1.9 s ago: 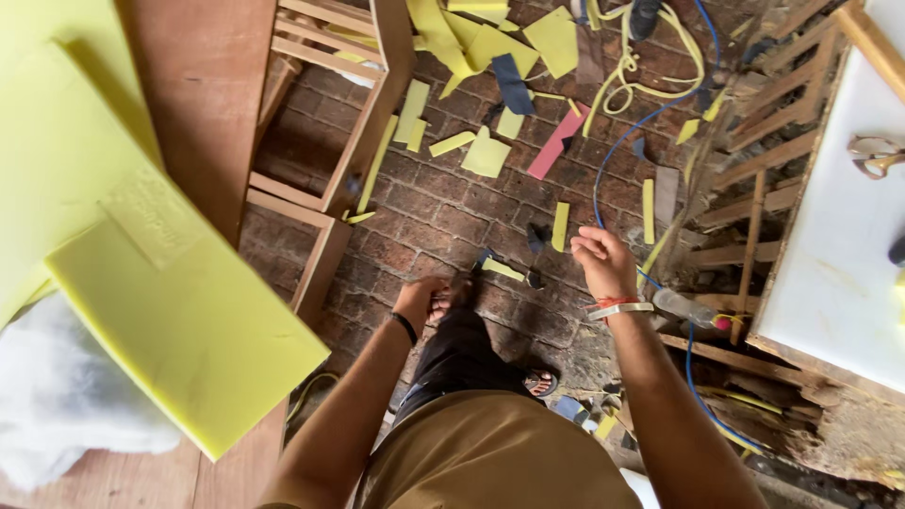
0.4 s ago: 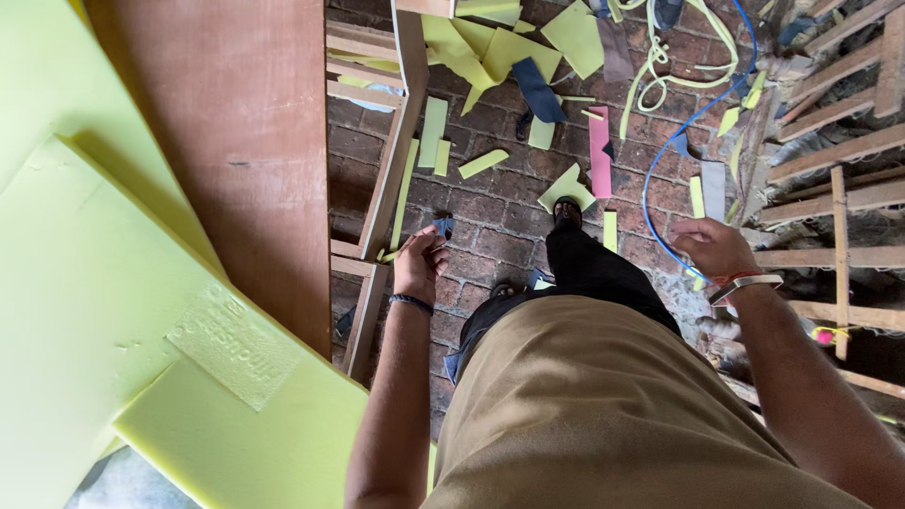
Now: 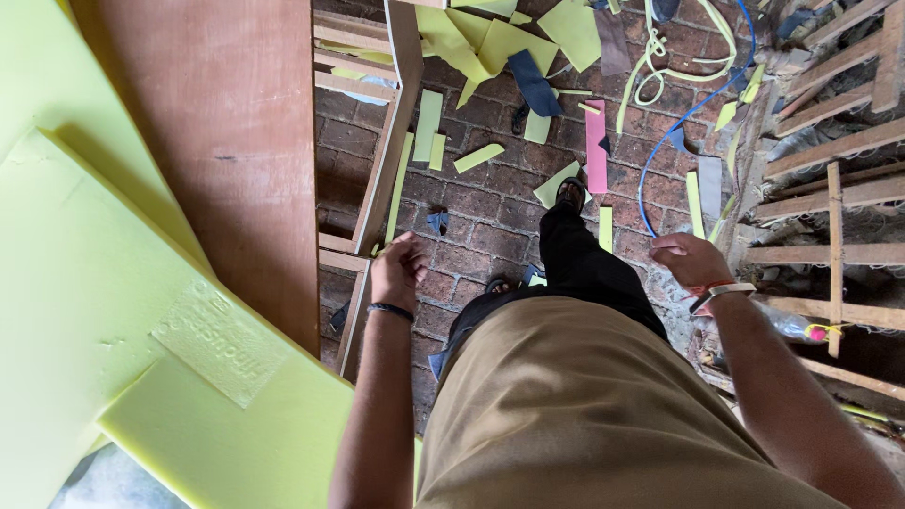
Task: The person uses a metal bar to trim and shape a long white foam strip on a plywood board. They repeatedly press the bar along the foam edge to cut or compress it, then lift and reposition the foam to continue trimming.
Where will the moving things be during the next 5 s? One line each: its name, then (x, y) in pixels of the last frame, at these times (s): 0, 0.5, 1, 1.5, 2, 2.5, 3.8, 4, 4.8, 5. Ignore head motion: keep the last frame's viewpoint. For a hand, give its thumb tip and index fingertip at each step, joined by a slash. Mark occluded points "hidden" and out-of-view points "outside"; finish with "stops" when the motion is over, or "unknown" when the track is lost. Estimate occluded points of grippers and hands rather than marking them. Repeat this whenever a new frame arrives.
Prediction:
left hand: (406, 240)/(412, 232) (478, 178)/(485, 174) (424, 222)/(430, 220) (514, 241)/(523, 236) (588, 262)/(594, 259) (597, 258)/(602, 259) (754, 465)/(743, 468) outside outside outside
right hand: (652, 252)/(654, 245) (685, 292)/(686, 285) (680, 304)/(684, 296) (739, 333)/(731, 323) (751, 364)/(749, 352) (789, 406)/(789, 394) outside outside outside outside

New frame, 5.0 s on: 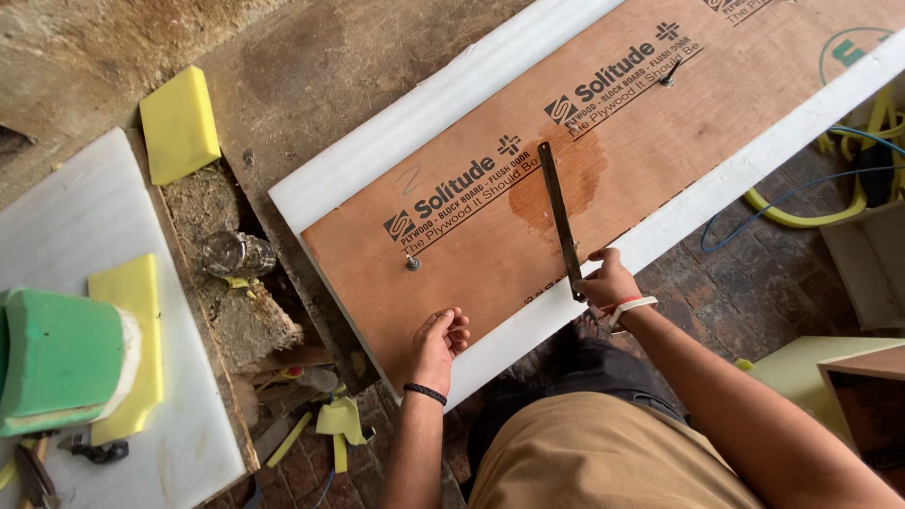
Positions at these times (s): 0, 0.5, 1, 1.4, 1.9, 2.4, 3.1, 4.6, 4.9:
flat metal blade: (561, 221) (548, 144) (476, 293) (492, 307) (408, 334) (374, 350) (442, 306) (683, 125) (741, 87)
left hand: (447, 314)/(456, 313) (484, 274)/(492, 273) (496, 272)/(505, 289) (519, 322)/(525, 324) (545, 324)/(536, 324) (569, 326)/(563, 327) (571, 324)/(562, 328) (733, 203)/(714, 208) (765, 159)/(746, 167)
right hand: (578, 282)/(594, 258) (586, 182)/(585, 186) (533, 259)/(509, 260) (545, 281)/(529, 277) (441, 312)/(412, 319) (407, 329)/(377, 338) (486, 275)/(458, 287) (725, 98)/(703, 107) (776, 67)/(755, 74)

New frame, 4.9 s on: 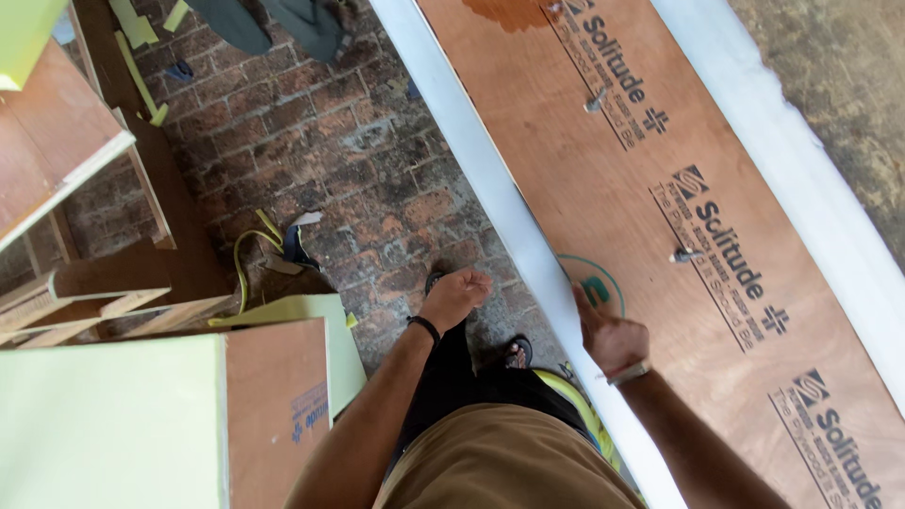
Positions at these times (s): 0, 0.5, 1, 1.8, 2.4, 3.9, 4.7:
flat metal blade: (560, 263) (650, 330) (593, 317) (514, 245) (553, 310) outside outside
left hand: (485, 289)/(486, 284) (536, 275)/(532, 280) (516, 264)/(507, 262) (510, 278)/(505, 285) (552, 358)/(529, 340) outside (580, 498)/(563, 470)
right hand: (583, 314)/(574, 284) (651, 401)/(658, 393) (596, 391)/(604, 378) (523, 281)/(521, 245) (562, 358)/(560, 317) outside outside

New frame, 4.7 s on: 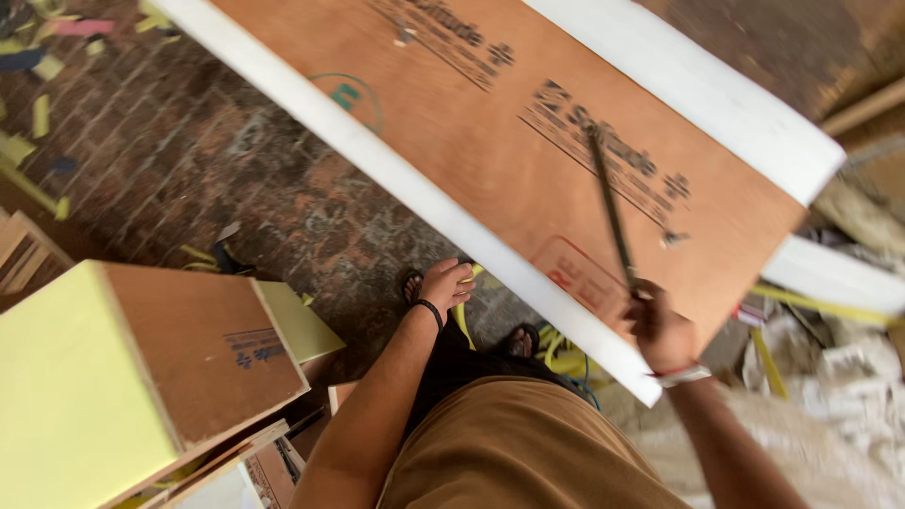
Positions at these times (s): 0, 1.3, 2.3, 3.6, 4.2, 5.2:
flat metal blade: (614, 219) (154, 46) outside outside outside outside
left hand: (467, 265)/(457, 260) (178, 132)/(193, 135) outside outside outside (183, 9)/(193, 22)
right hand: (645, 316)/(640, 285) (214, 74)/(213, 67) outside outside outside outside

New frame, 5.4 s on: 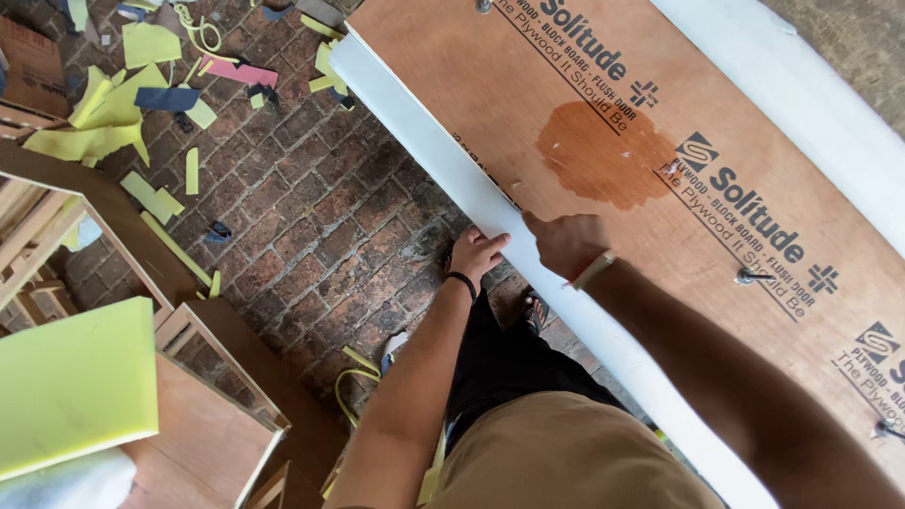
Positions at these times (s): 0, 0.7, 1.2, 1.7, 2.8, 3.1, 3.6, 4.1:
flat metal blade: (512, 201) (600, 296) (617, 310) (653, 347) (753, 459) (733, 442) outside outside
long white foam strip: (665, 410) (692, 428) (680, 422) (690, 431) (732, 478) (741, 485) (754, 506) outside
left hand: (509, 235)/(500, 228) (543, 276)/(531, 267) (581, 317)/(568, 306) (647, 379)/(626, 357) (705, 443)/(691, 431) (706, 444)/(687, 429) (720, 458)/(701, 441) (725, 475)/(710, 459)
right hand: (547, 247)/(531, 214) (639, 344)/(616, 296) (656, 358)/(633, 315) (694, 400)/(675, 354) (776, 507)/(761, 456) (767, 487)/(745, 448) outside outside

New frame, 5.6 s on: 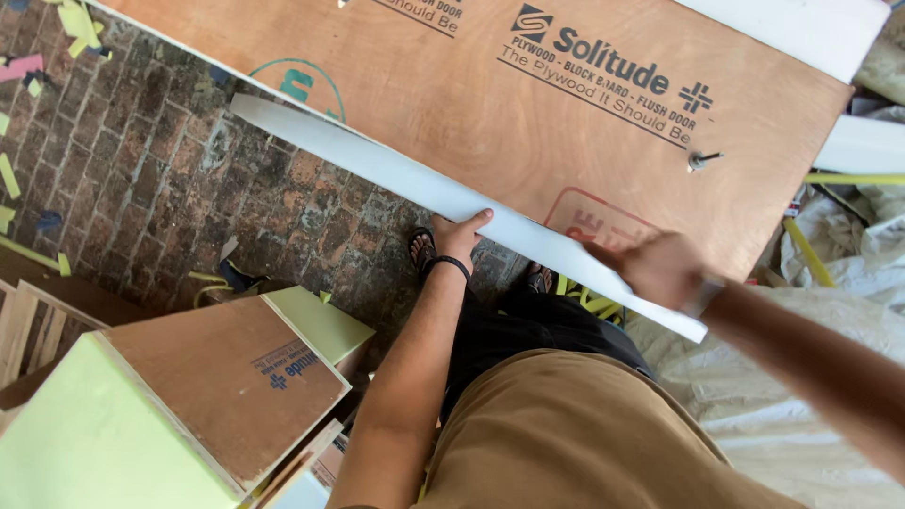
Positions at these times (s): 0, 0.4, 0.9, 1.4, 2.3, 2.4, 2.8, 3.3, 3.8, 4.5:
flat metal blade: (580, 242) (592, 258) (664, 303) (755, 357) (805, 127) (595, 95) (357, 90) (266, 106) (205, 141) (81, 320)
long white foam strip: (403, 175) (433, 196) (441, 207) (447, 215) (380, 184) (358, 176) (208, 139) outside outside outside
left hand: (490, 212)/(469, 201) (500, 210)/(482, 206) (498, 218)/(477, 209) (493, 223)/(476, 212) (439, 202)/(400, 196) (417, 192)/(379, 185) (286, 170)/(232, 170) (123, 165)/(62, 170) (17, 235)/outside outside
right hand: (625, 271)/(586, 239) (633, 284)/(601, 257) (719, 333)/(673, 300) (811, 389)/(754, 351) (782, 227)/(793, 216) (629, 190)/(630, 167) (417, 148)/(415, 138) (317, 137)/(328, 130) (260, 147)/(270, 143) (154, 286)/(166, 288)

